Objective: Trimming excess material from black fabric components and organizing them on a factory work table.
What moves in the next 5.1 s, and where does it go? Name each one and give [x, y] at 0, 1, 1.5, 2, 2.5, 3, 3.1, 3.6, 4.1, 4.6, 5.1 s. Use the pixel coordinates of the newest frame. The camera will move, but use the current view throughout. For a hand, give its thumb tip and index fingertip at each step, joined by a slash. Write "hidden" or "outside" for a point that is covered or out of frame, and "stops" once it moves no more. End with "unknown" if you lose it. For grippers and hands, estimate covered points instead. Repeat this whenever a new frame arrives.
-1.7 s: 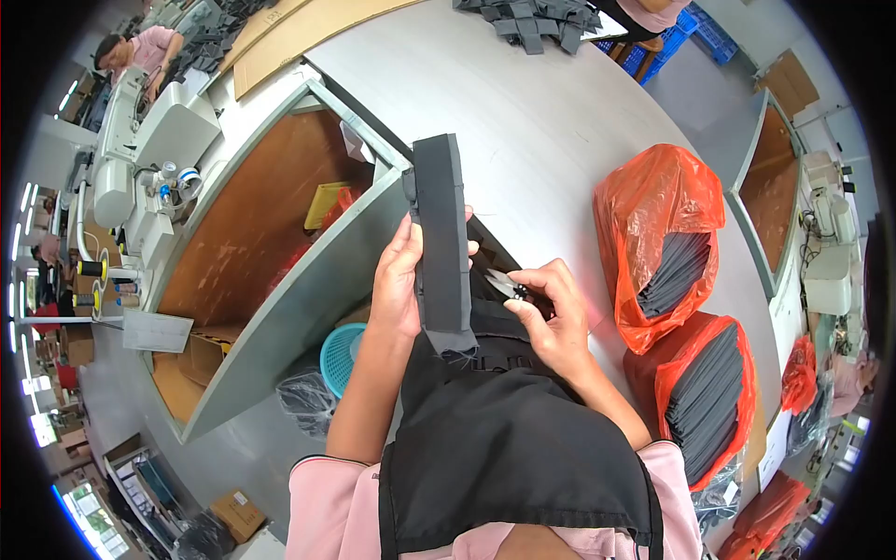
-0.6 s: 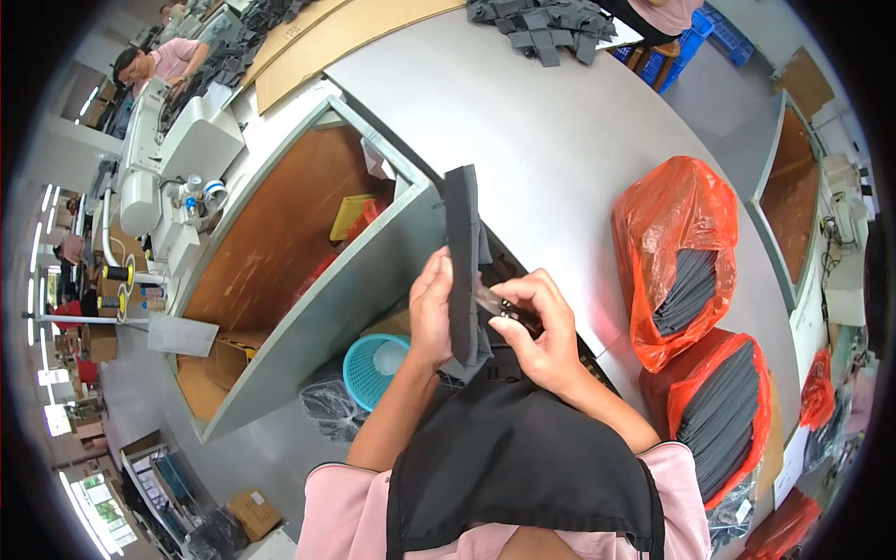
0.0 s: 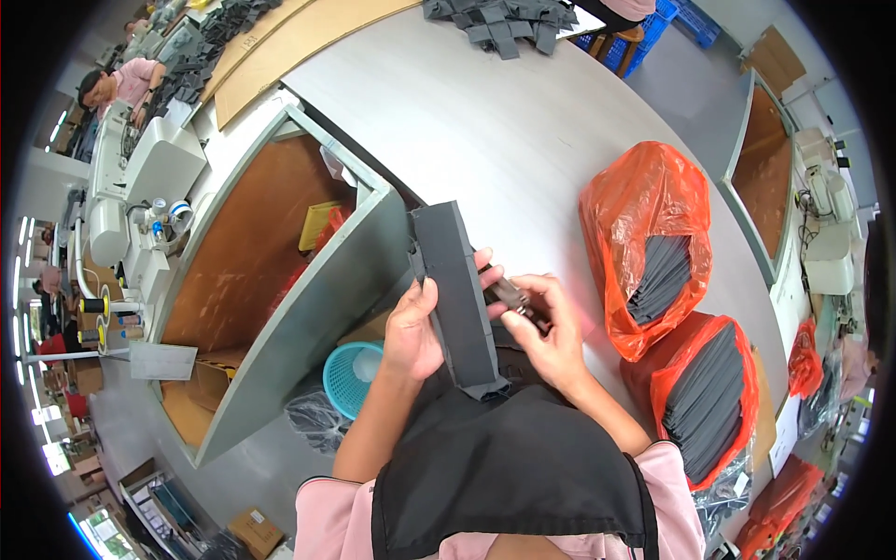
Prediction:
dark fabric strip with loops: [456, 298] [457, 311] [452, 316] [448, 321] [446, 325] [446, 327] [446, 327] [452, 326] [453, 324] [455, 325] [461, 324]
thread snips with orange cord: [514, 298] [507, 288] [502, 294] [498, 304] [497, 307] [497, 310] [497, 310] [498, 310] [499, 308] [508, 306] [488, 304]
left hand: [427, 275]/[463, 244] [430, 278]/[467, 266] [429, 284]/[465, 270] [423, 289]/[460, 277] [420, 293]/[457, 283] [420, 296]/[459, 288] [422, 295]/[460, 289] [432, 298]/[467, 287] [431, 293]/[465, 287] [433, 297]/[467, 288] [439, 304]/[467, 280]
right hand: [504, 312]/[514, 283] [511, 298]/[512, 272] [512, 308]/[514, 286] [510, 318]/[509, 294] [507, 322]/[507, 298] [508, 324]/[507, 301] [508, 324]/[508, 301] [511, 321]/[510, 300] [514, 324]/[515, 301] [514, 319]/[515, 296] [496, 315]/[495, 291]

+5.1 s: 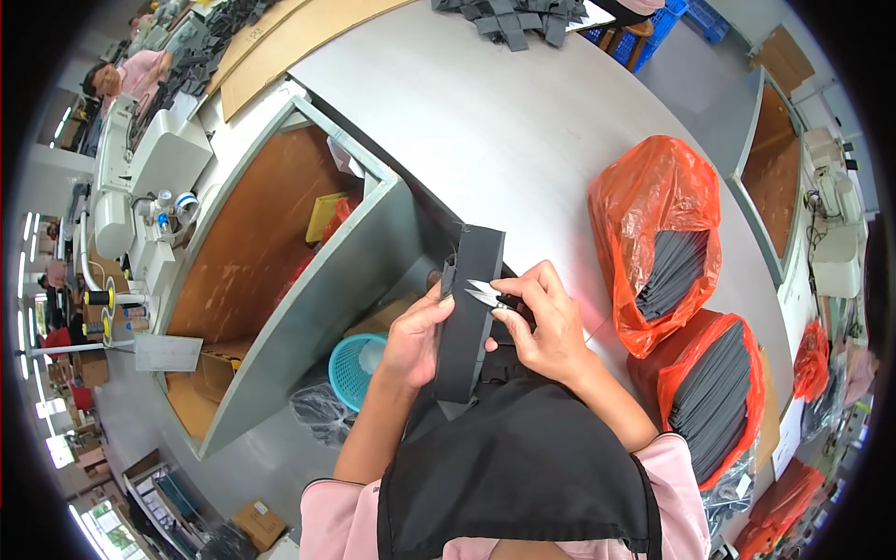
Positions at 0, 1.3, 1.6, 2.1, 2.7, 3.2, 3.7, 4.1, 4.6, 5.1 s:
dark fabric strip with loops: [468, 316] [478, 328] [472, 328] [468, 292] [479, 275] [463, 302] [470, 317] [460, 298] [469, 301] [467, 303]
thread snips with orange cord: [496, 297] [513, 253] [528, 248] [525, 257] [518, 240] [546, 268] [498, 338] [534, 299] [518, 283] [520, 285]
left hand: [446, 296]/[474, 272] [488, 279]/[488, 247] [487, 282]/[482, 247] [486, 288]/[482, 251] [496, 296]/[480, 235] [472, 288]/[482, 278] [466, 297]/[472, 291] [470, 308]/[468, 272] [476, 311]/[478, 278] [472, 314]/[475, 279]
right hand: [503, 308]/[503, 284] [512, 263]/[519, 243] [527, 258]/[533, 243] [522, 270]/[529, 251] [495, 247]/[498, 249] [516, 257]/[519, 246] [498, 327]/[488, 310] [519, 311]/[535, 285] [512, 294]/[517, 270] [518, 291]/[524, 272]

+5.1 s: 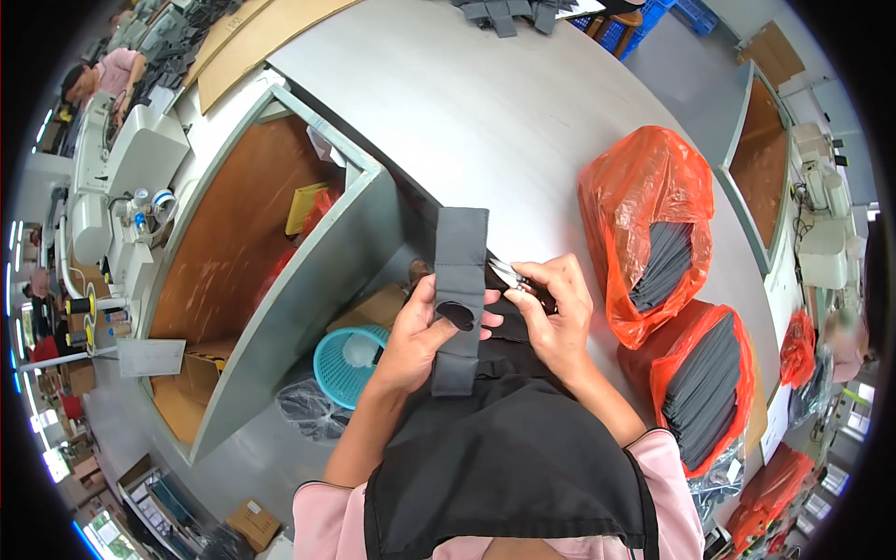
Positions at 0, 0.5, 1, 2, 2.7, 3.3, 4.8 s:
dark fabric strip with loops: [459, 300] [460, 289] [443, 271] [462, 288] [468, 284] [454, 270] [464, 190]
thread snips with orange cord: [515, 280] [481, 275] [484, 303] [490, 311] [482, 320] [511, 292] [509, 210]
left hand: [466, 312]/[467, 275] [466, 310]/[462, 268] [440, 277]/[442, 237] [467, 301]/[464, 259] [464, 315]/[455, 264] [462, 302]/[453, 263] [431, 171]/[461, 172]
right hand: [512, 286]/[519, 267] [481, 278]/[479, 258] [494, 312]/[494, 286] [497, 316]/[494, 294] [490, 325]/[487, 305] [512, 306]/[511, 283] [470, 231]/[477, 225]

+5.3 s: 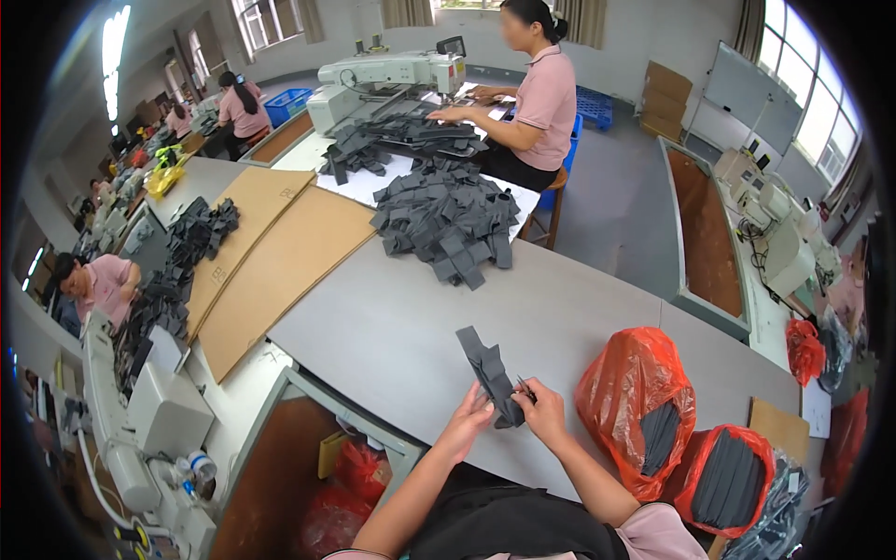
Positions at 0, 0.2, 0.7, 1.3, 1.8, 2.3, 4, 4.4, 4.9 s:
thread snips with orange cord: [528, 392] [526, 389] [468, 378] stops
left hand: [492, 405]/[475, 384] [455, 399]/[455, 384] [354, 355]/[354, 347] [333, 302]/[323, 287] [339, 305]/[330, 290] stops
right hand: [516, 395]/[520, 389] [518, 389]/[523, 384] [470, 391]/[469, 374] [355, 236]/[354, 231] [340, 194]/[345, 182] [349, 187]/[354, 183] [355, 196]/[364, 196] [357, 194]/[364, 203] [362, 195]/[372, 199]

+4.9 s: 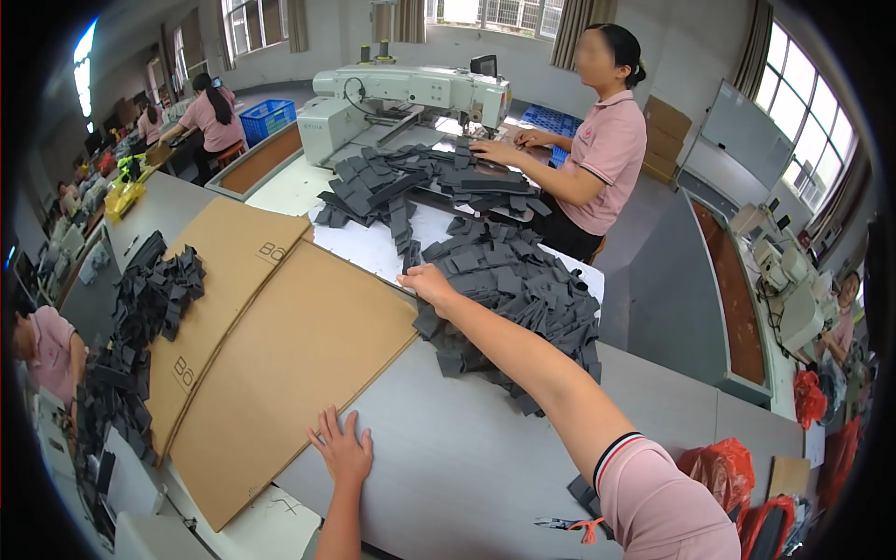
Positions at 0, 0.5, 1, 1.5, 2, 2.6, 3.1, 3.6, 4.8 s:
chain of linked dark fabric strips: [381, 192] [384, 189] [376, 315] [114, 148] [142, 476] [294, 394] [178, 534] [166, 311] hidden
left hand: [367, 434]/[353, 416] [368, 433]/[353, 415] [309, 352]/[352, 348] unknown
right hand: [395, 280]/[405, 283] [397, 279]/[409, 286] [350, 462]/[333, 437] [379, 405]/[364, 403] [290, 280]/[292, 276] [240, 474]/[207, 463] [303, 316]/[314, 336] [70, 422]/[67, 373] [206, 267]/[229, 229]

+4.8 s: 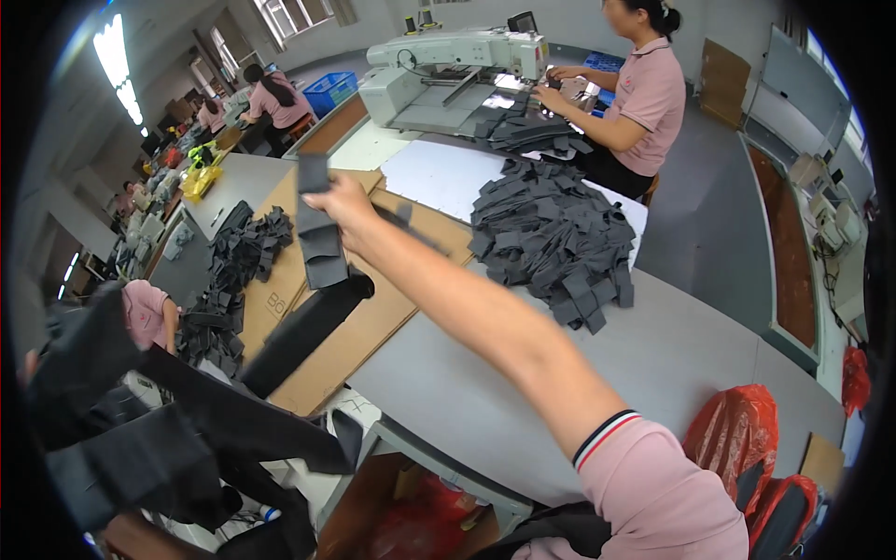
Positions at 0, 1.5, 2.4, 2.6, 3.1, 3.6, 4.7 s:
dark fabric strip with loops: [614, 420] [614, 420] [625, 418] [628, 456] outside outside outside
thread snips with orange cord: hidden [581, 433] [628, 406] [633, 446] outside outside outside
right hand: [292, 206]/[306, 183] [563, 419]/[567, 405] [612, 389]/[617, 389] [624, 418]/[638, 420] outside outside outside

